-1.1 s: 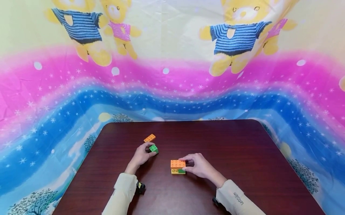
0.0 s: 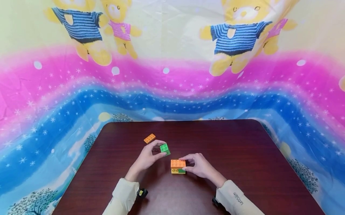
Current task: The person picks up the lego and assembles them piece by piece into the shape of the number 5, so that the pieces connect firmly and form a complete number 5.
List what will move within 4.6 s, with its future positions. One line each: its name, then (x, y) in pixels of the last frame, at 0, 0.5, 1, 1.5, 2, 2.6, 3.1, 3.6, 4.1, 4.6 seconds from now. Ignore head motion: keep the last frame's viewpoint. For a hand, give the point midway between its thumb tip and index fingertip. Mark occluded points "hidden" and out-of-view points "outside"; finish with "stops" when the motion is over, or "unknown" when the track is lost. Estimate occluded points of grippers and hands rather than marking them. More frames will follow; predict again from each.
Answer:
green square lego brick: (164, 149) (168, 153) (171, 157) (173, 159) stops
left hand: (168, 149) (172, 154) (176, 158) (177, 160) stops

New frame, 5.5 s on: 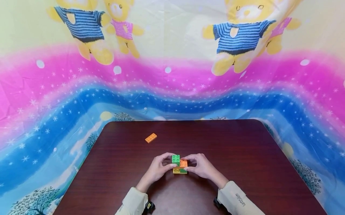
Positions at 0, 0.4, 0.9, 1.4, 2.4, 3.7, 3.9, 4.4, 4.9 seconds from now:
left hand: (179, 162) (179, 162) (179, 162) (179, 162) (157, 135) (151, 139) (151, 139) (151, 138) (154, 137)

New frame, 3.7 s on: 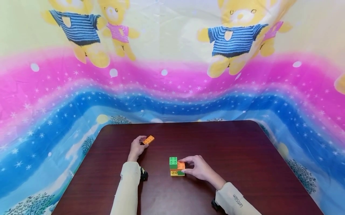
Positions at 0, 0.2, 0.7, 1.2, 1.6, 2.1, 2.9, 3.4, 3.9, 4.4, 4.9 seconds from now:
flat orange lego brick: (148, 140) (148, 140) (148, 140) (151, 138) (155, 136) (162, 142) (172, 154) (176, 157) stops
left hand: (148, 141) (148, 141) (148, 140) (151, 139) (154, 138) (162, 143) (172, 155) (176, 159) stops

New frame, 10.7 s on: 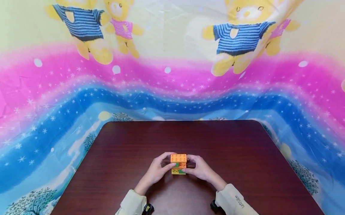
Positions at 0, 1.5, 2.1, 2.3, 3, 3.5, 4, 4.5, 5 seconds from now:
green square lego brick: (177, 164) (177, 161) (177, 156) (177, 152) (179, 139) (178, 136) stops
flat orange lego brick: (178, 158) (179, 154) (179, 148) (180, 144) (182, 132) (181, 130) stops
orange, green and yellow lego stack: (180, 169) (180, 168) (180, 165) (180, 161) (182, 151) (182, 148) stops
left hand: (178, 160) (179, 156) (178, 149) (179, 146) (179, 134) stops
right hand: (183, 166) (183, 164) (183, 158) (184, 155) (187, 145) (187, 141) stops

